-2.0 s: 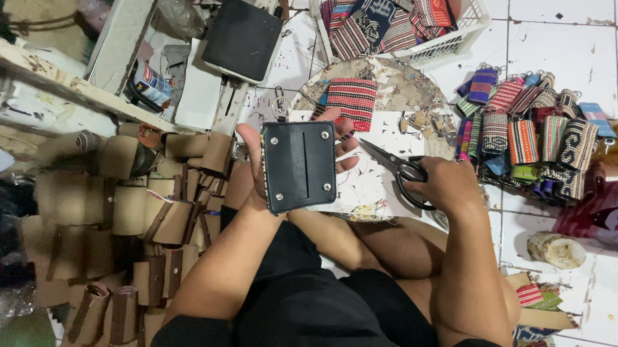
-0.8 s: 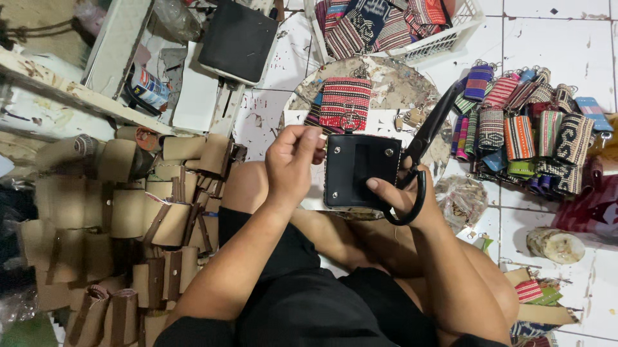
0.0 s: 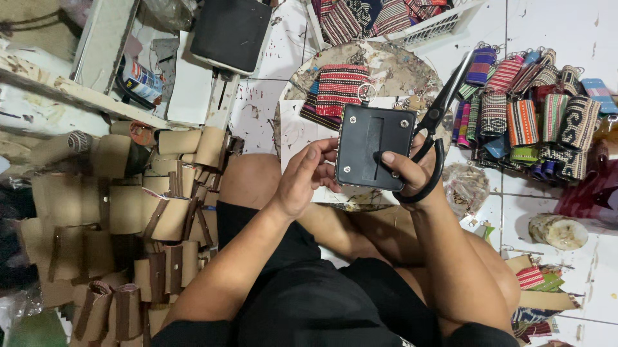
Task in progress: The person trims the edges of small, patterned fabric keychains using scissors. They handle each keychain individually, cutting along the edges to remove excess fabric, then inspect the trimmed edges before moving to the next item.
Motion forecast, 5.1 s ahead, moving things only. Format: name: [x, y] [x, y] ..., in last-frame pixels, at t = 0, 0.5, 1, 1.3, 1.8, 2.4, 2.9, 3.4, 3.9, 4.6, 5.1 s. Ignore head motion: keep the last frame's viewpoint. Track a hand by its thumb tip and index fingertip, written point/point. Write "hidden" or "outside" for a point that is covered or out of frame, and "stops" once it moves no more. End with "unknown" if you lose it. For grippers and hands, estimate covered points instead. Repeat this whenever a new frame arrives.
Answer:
black-handled scissors: [430, 122] [439, 121] [399, 136] [409, 139] [368, 176] [384, 153] [410, 131] [417, 125] [417, 141] [370, 154] [371, 156]
red, cream and black striped keychain pouch with black lining: [376, 147] [386, 139] [340, 161] [330, 171] [335, 179] [335, 179] [339, 190] [345, 155] [349, 161] [319, 156] [325, 154]
left hand: [315, 148]/[340, 142] [329, 167]/[343, 166] [326, 146]/[333, 147] [332, 167]/[301, 123] [365, 155]/[353, 148] [347, 184]/[327, 122] [323, 203]/[335, 188] [340, 152]/[337, 146] [357, 167]/[320, 129] [332, 151]/[290, 117] [335, 149]/[293, 118]
right hand: [378, 147]/[390, 134] [388, 142]/[398, 127] [386, 151]/[380, 151] [447, 164]/[376, 160] [413, 195]/[356, 217] [413, 165]/[373, 191] [444, 146]/[381, 157] [365, 163]/[373, 139] [367, 171]/[384, 152] [371, 199]/[351, 166] [371, 200]/[355, 168]

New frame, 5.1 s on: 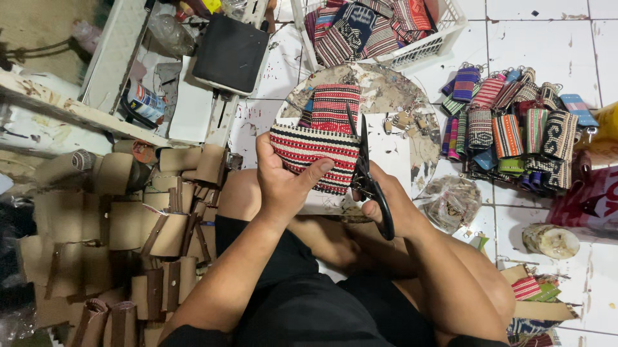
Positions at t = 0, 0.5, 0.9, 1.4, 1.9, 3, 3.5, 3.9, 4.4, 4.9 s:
black-handled scissors: [363, 167] [367, 167] [369, 168] [370, 178] [394, 167] [392, 162] stops
red, cream and black striped keychain pouch with black lining: [315, 157] [314, 156] [308, 155] [301, 156] [293, 126] [359, 208] [335, 172] stops
left hand: [329, 161]/[289, 133] [327, 163]/[287, 133] [325, 164]/[283, 132] [313, 168]/[273, 132] [271, 129]/[269, 115] [338, 199]/[371, 191] [330, 159]/[326, 147] [326, 162]/[325, 149] [331, 164]/[328, 152] [343, 173]/[337, 161]
right hand: [364, 208]/[349, 179] [365, 210]/[357, 177] [371, 220]/[362, 184] [372, 223]/[370, 191] [404, 185]/[416, 171] [344, 206]/[349, 206] [350, 223]/[355, 160] [348, 193]/[352, 184] [350, 192]/[355, 191] [348, 190]/[351, 186]

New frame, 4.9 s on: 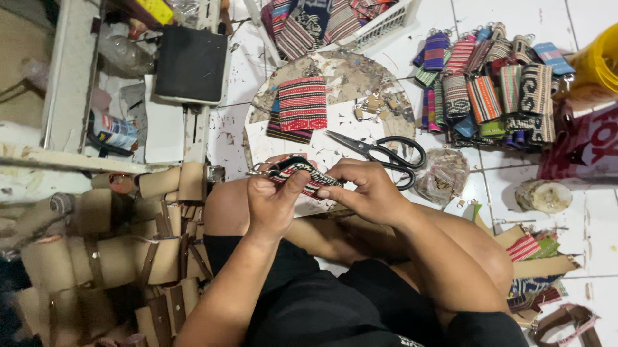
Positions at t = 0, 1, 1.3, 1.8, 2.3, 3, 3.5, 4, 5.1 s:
red, cream and black striped keychain pouch with black lining: [303, 176] [305, 187] [324, 199] [309, 175] [312, 162] [406, 97] [442, 96] stops
red and black striped keychain pouch with black lining: [302, 103] [302, 103] [302, 103] [302, 103] [302, 103] [302, 103] [302, 103] [303, 107] [319, 151]
left hand: [310, 174]/[303, 162] [329, 198]/[318, 174] [327, 228]/[338, 192] [316, 165]/[307, 159] [285, 140]/[285, 136] [264, 163]/[252, 149] [291, 154]/[279, 134] [301, 116]/[264, 84] [282, 143]/[287, 136]
right hand: [320, 191]/[322, 185] [328, 189]/[326, 179] [333, 182]/[323, 171] [327, 185]/[323, 179] [334, 172]/[334, 170] [435, 102]/[435, 105] [470, 93]/[471, 95] [432, 98]/[438, 92] [337, 150]/[330, 157]

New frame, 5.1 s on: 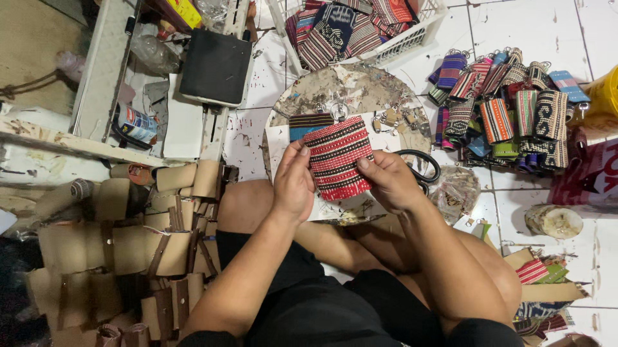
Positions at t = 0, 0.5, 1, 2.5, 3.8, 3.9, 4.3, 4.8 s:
black-handled scissors: [411, 166] [411, 166] [411, 166] [411, 166] [411, 166] [375, 160] [377, 159] [346, 169]
red and black striped keychain pouch with black lining: [340, 157] [355, 163] [341, 167] [336, 185] [328, 183] [318, 181] [294, 175] [284, 176]
left hand: [307, 147]/[311, 140] [328, 170]/[305, 133] [335, 166]/[330, 163] [323, 161]/[319, 157] [321, 174]/[318, 166] [317, 174]/[311, 164] [288, 163]/[284, 155] [280, 166]/[274, 155]
right hand: [357, 158]/[350, 164] [363, 167]/[364, 174] [375, 164]/[363, 136] [348, 195]/[345, 185] [355, 184]/[349, 176] [375, 173]/[376, 165] [403, 179]/[409, 161] [353, 192]/[372, 170]

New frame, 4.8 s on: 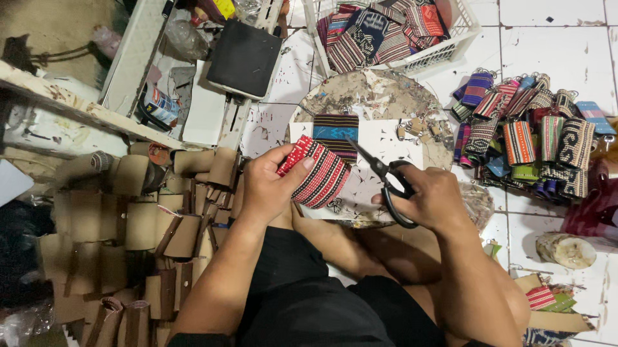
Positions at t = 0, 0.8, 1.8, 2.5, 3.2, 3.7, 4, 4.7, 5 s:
black-handled scissors: [381, 172] [374, 174] [419, 149] [416, 152] [425, 143] [414, 151] [422, 148] [413, 156] [422, 149]
red and black striped keychain pouch with black lining: [316, 173] [331, 186] [350, 184] [357, 212] [356, 192] [363, 196] [363, 194] [373, 199] [364, 196]
left hand: [311, 162]/[306, 151] [330, 168]/[327, 160] [339, 177]/[339, 161] [332, 185]/[347, 176] [298, 153]/[290, 128] [355, 180]/[354, 171] [329, 160]/[337, 162] [383, 244]/[385, 175] [372, 218]/[373, 161]
right hand: [377, 196]/[398, 177] [372, 193]/[393, 173] [379, 193]/[383, 171] [382, 205]/[381, 184] [387, 189]/[390, 172] [383, 192]/[389, 174] [386, 187]/[391, 168] [384, 196]/[389, 175] [415, 163]/[391, 160]

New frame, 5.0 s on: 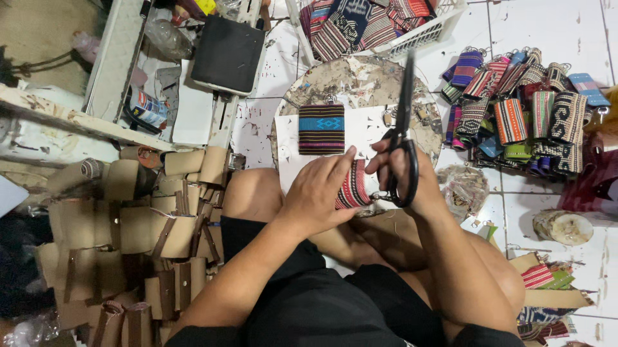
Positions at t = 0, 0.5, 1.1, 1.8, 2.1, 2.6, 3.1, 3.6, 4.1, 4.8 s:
black-handled scissors: [402, 133] [366, 154] [351, 162] [358, 160] [360, 158] [354, 164] [375, 140] [352, 161] [352, 160] [370, 149]
red and black striped keychain pouch with black lining: [349, 185] [251, 145] [235, 143] [250, 148] [292, 197] [295, 196] [266, 144] [241, 139] [263, 142] [268, 141]
left hand: [358, 206]/[354, 149] [223, 157]/[231, 95] [207, 166]/[206, 92] [236, 167]/[236, 103] [306, 228]/[324, 162] [312, 217]/[329, 170] [233, 139]/[256, 99] [220, 148]/[214, 84] [253, 151]/[241, 88] [264, 150]/[248, 89]
right hand: [396, 148]/[375, 147] [348, 195]/[372, 158] [340, 202]/[369, 154] [345, 187]/[380, 122] [363, 180]/[383, 122] [359, 188]/[372, 127] [358, 174]/[389, 140] [346, 190]/[370, 160] [351, 182]/[374, 159] [357, 177]/[381, 155]

